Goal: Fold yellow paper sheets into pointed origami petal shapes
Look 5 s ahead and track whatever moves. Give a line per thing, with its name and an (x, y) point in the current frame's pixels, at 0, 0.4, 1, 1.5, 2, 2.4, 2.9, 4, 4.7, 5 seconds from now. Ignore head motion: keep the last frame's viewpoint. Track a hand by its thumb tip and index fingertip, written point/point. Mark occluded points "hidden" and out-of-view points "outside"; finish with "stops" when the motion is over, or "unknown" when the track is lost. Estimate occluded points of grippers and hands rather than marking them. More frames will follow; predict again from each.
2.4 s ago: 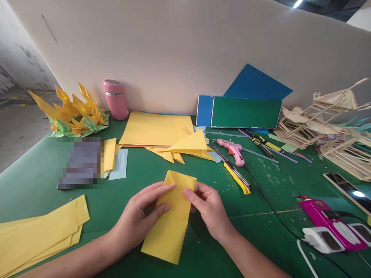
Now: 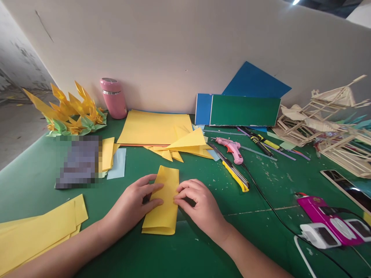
yellow square origami sheet: (163, 200) (163, 201) (165, 201) (162, 194) (162, 200) (161, 198) (163, 192) (168, 206) stops
left hand: (160, 196)/(164, 188) (160, 198)/(162, 186) (160, 196)/(167, 192) (162, 190)/(163, 187) (165, 196)/(168, 180) (165, 197)/(168, 174) (157, 183)/(169, 181) (169, 198)/(168, 176) (164, 189)/(157, 183) (165, 190)/(156, 184)
right hand: (176, 197)/(175, 204) (169, 234)/(177, 233) (182, 185)/(174, 179) (186, 186)/(177, 170) (177, 195)/(166, 197) (176, 197)/(170, 200) (176, 196)/(179, 199) (178, 193)/(184, 198) (178, 191)/(181, 197) (179, 190)/(186, 200)

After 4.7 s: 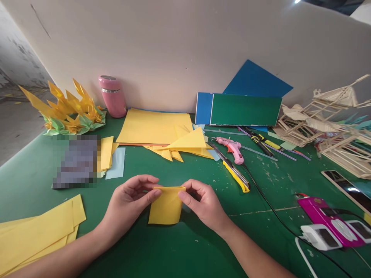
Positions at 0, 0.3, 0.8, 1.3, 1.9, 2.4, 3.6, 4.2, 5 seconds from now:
yellow square origami sheet: (166, 205) (166, 207) (172, 209) (161, 203) (159, 206) (160, 205) (160, 204) (161, 202) (163, 191)
left hand: (164, 190)/(157, 184) (164, 191)/(156, 185) (165, 191)/(160, 189) (151, 187)/(164, 192) (151, 187)/(162, 193) (159, 196)/(162, 193) (158, 196)/(162, 193) (158, 195)/(162, 192) (159, 223)/(157, 163)
right hand: (178, 192)/(181, 197) (179, 191)/(186, 201) (182, 186)/(187, 199) (182, 186)/(173, 187) (187, 198)/(169, 203) (185, 196)/(167, 197) (178, 215)/(171, 227) (179, 190)/(172, 178) (177, 201)/(167, 188)

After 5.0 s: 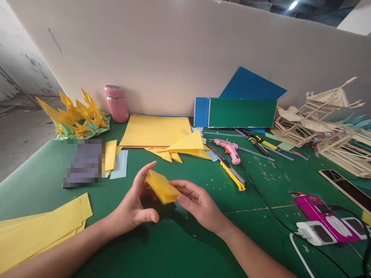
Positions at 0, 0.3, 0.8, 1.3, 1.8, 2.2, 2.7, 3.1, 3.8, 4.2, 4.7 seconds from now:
yellow square origami sheet: (162, 188) (176, 177) (172, 199) (170, 209) (170, 204) stops
left hand: (158, 215)/(157, 163) (159, 198)/(160, 174) (169, 204)/(166, 178) (160, 194)/(160, 192) (156, 187)/(151, 193) (157, 191)/(164, 197) (167, 220)/(176, 202) (170, 221)/(169, 195) (165, 205)/(170, 196) (165, 206)/(172, 193) (165, 205)/(172, 192)
right hand: (175, 196)/(167, 186) (181, 186)/(179, 196) (180, 187)/(190, 198) (180, 191)/(189, 202) (188, 183)/(191, 186) (191, 192)/(186, 180) (192, 179)/(185, 172) (183, 191)/(171, 194) (176, 196)/(167, 198) stops

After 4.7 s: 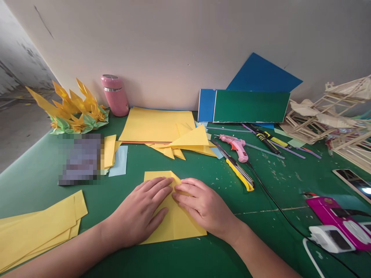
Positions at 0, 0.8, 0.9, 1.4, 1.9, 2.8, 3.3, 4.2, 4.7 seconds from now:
left hand: (166, 205)/(174, 191) (164, 205)/(175, 189) (164, 205)/(174, 190) (165, 206)/(176, 183) (164, 206)/(174, 185) (164, 205)/(174, 185) (165, 205)/(176, 183) (165, 206)/(174, 192) (166, 204)/(173, 194)
right hand: (179, 199)/(170, 198) (181, 198)/(170, 199) (181, 199)/(171, 198) (181, 199)/(171, 198) (182, 199)/(170, 200) (181, 198)/(170, 201) (181, 191)/(171, 184) (199, 190)/(194, 200) (182, 193)/(172, 187)

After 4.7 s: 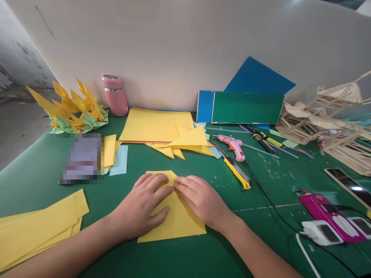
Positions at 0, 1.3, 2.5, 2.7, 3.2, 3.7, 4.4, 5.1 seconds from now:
left hand: (166, 202)/(173, 192) (165, 195)/(173, 195) (170, 208)/(175, 199) (172, 208)/(174, 200) (171, 216)/(176, 198) (172, 216)/(172, 203) (167, 218)/(171, 197) (169, 212)/(173, 199)
right hand: (182, 191)/(172, 186) (182, 193)/(171, 191) (184, 195)/(171, 191) (184, 192)/(170, 184) (183, 185)/(168, 173) (183, 188)/(167, 174) (183, 188)/(167, 173) (174, 205)/(171, 170)

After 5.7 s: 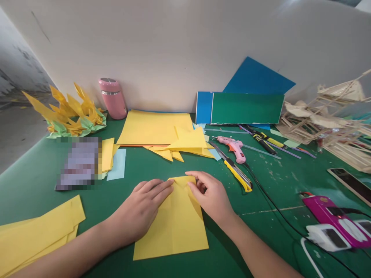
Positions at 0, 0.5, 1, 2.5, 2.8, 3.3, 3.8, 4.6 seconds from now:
left hand: (153, 200)/(174, 189) (154, 200)/(177, 189) (153, 200)/(176, 189) (169, 204)/(181, 187) (170, 204)/(183, 188) (166, 209)/(183, 190) (167, 209)/(181, 188) (166, 209)/(179, 184)
right hand: (191, 181)/(184, 175) (192, 186)/(182, 189) (192, 190)/(183, 194) (194, 192)/(183, 194) (194, 192)/(183, 193) (198, 193)/(183, 196) (183, 194)/(176, 183) (187, 190)/(183, 180)

